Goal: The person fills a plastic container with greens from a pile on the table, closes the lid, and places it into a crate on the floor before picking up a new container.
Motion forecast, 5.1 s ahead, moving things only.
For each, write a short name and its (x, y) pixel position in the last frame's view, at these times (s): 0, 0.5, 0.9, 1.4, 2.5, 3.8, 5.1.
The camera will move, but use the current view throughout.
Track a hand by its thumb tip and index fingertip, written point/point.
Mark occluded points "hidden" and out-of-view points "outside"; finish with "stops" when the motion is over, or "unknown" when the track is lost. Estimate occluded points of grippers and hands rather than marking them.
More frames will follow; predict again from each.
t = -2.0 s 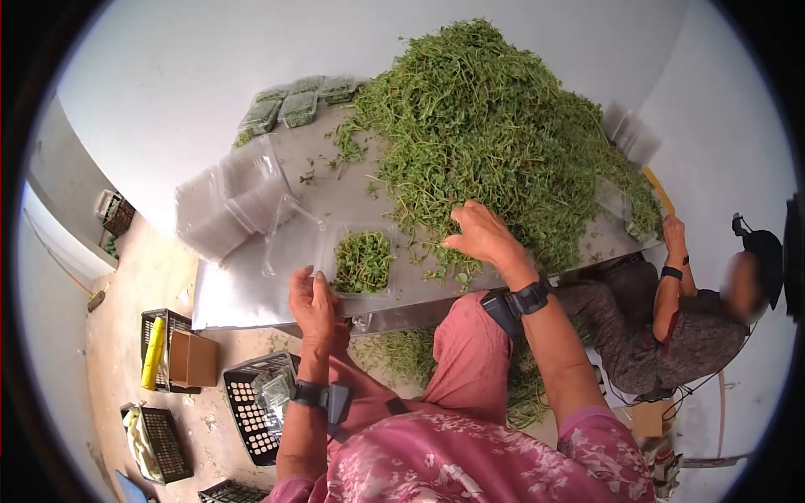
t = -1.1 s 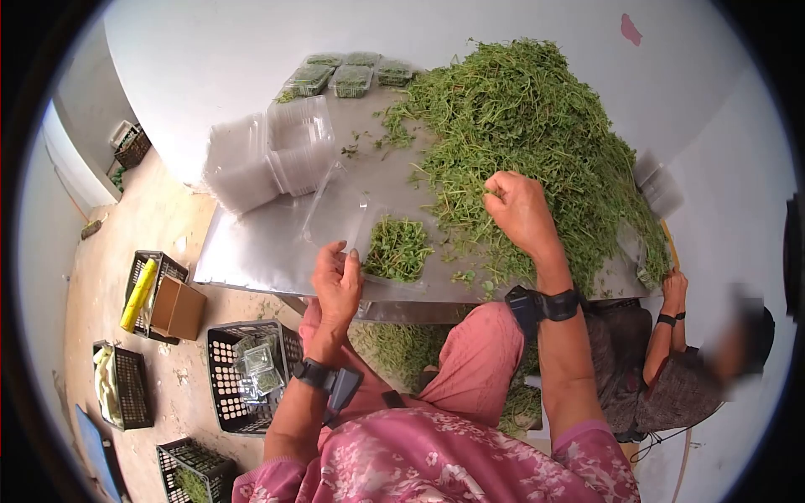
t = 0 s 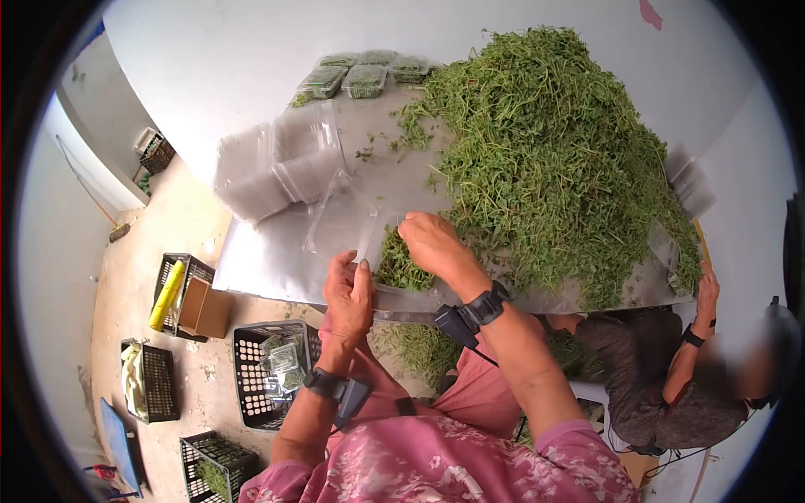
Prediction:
small pinch of green sprigs: hidden hidden hidden hidden (495, 189) (419, 228) hidden
right hand: (415, 234)/(413, 238) (457, 203)/(452, 198) (402, 255)/(398, 256) (441, 215)/(439, 209) (490, 194)/(493, 187) (422, 232)/(426, 220) (466, 236)/(473, 197)

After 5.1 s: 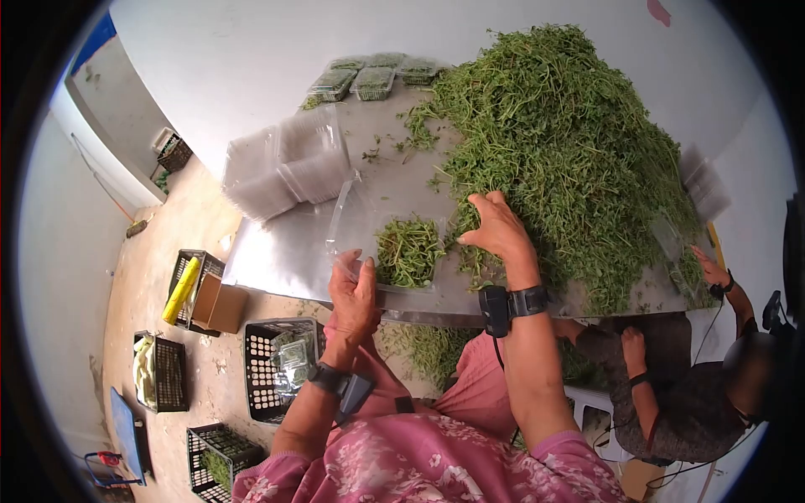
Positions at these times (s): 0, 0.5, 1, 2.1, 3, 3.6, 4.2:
clear plastic clamshell container: (401, 251) (400, 253) (401, 252) (396, 252) (391, 255) (384, 256) (390, 251)
small bunch of green stems: hidden (465, 211) (443, 192) (404, 231) hidden hidden hidden
right hand: (467, 236)/(474, 197) (478, 216)/(469, 205) (440, 202)/(434, 184) (417, 249)/(408, 223) (397, 240)/(392, 222) (394, 251)/(389, 249) (388, 261)/(385, 261)

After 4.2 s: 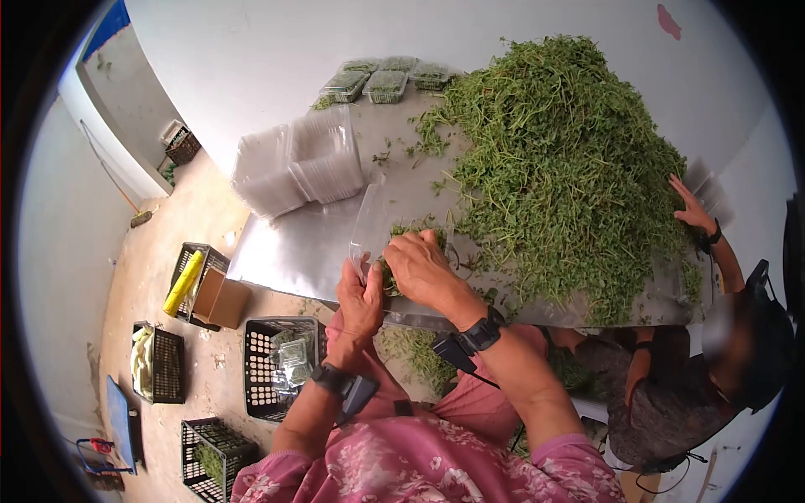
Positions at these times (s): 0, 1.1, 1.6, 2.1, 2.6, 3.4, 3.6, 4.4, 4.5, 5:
right hand: (395, 264)/(392, 263) (424, 219)/(422, 217) (428, 232)/(425, 218) (431, 233)/(434, 222) (435, 216)/(432, 211) (445, 219)/(448, 212) (408, 255)/(409, 245) (399, 252)/(397, 245) (403, 259)/(402, 253) (404, 279)/(405, 278)

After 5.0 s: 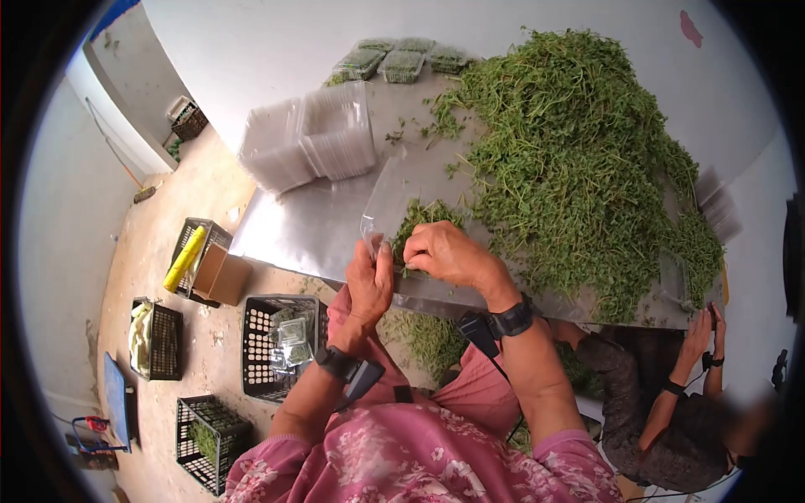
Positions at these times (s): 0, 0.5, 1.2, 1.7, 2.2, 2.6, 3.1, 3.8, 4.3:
green sprig: hidden hidden hidden hidden hidden (520, 219) (511, 184) (433, 205) hidden
right hand: (414, 261)/(415, 261) (412, 233)/(411, 227) (445, 212)/(444, 208) (451, 238)/(448, 241) (515, 204)/(520, 192) (529, 225)/(521, 212) (508, 187)/(511, 179) (436, 212)/(438, 199) (424, 223)/(414, 216)

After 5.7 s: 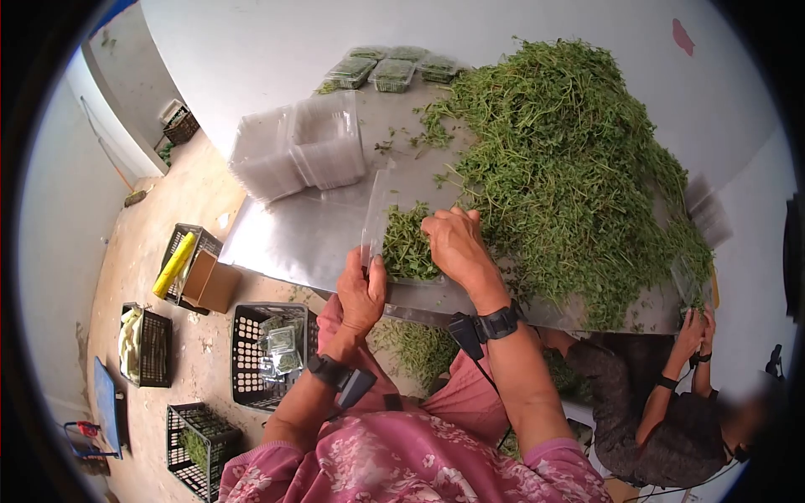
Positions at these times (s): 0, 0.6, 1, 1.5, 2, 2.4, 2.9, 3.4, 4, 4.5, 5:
left hand: (377, 260)/(374, 254) (378, 260)/(373, 255) (376, 260)/(371, 253) (376, 260)/(370, 252) (375, 258)/(365, 240) (388, 268)/(371, 237) (409, 284)/(387, 246) (405, 281)/(386, 246) (411, 290)/(391, 253) (425, 306)/(399, 267) (419, 301)/(393, 261)
right hand: (435, 232)/(428, 232) (426, 240)/(425, 237) (464, 241)/(464, 231) (452, 224)/(447, 224) (422, 235)/(417, 219) (424, 225)/(421, 212) (438, 212)/(455, 201) (432, 214)/(443, 221) (431, 209)/(436, 221) (431, 210)/(435, 224) (437, 212)/(442, 226)

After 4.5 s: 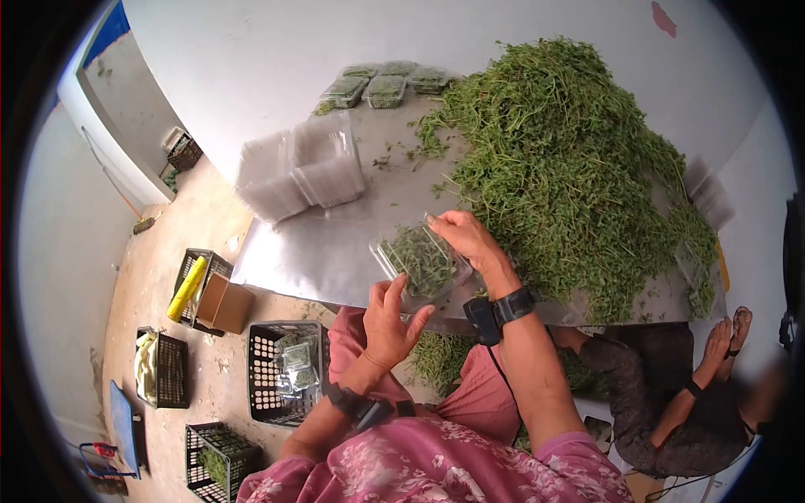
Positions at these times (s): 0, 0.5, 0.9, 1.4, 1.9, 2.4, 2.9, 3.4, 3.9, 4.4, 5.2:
leafy green sprig: hidden hidden hidden (509, 216) (498, 195) (505, 188) (489, 188) (491, 197) (421, 230) hidden hidden
left hand: (429, 312)/(401, 276) (423, 307)/(395, 270) (410, 303)/(380, 270) (403, 308)/(381, 271) (415, 311)/(400, 272) (405, 300)/(374, 269) (393, 290)/(364, 266) (391, 290)/(370, 268) stops
right hand: (429, 219)/(434, 233) (435, 221)/(441, 234) (507, 213)/(503, 194) (517, 222)/(512, 213) (498, 198)/(496, 188) (500, 190)/(502, 182) (484, 191)/(486, 180) (491, 198)/(489, 188) (433, 233)/(425, 225) (429, 261)/(423, 252) (412, 257)/(407, 250)

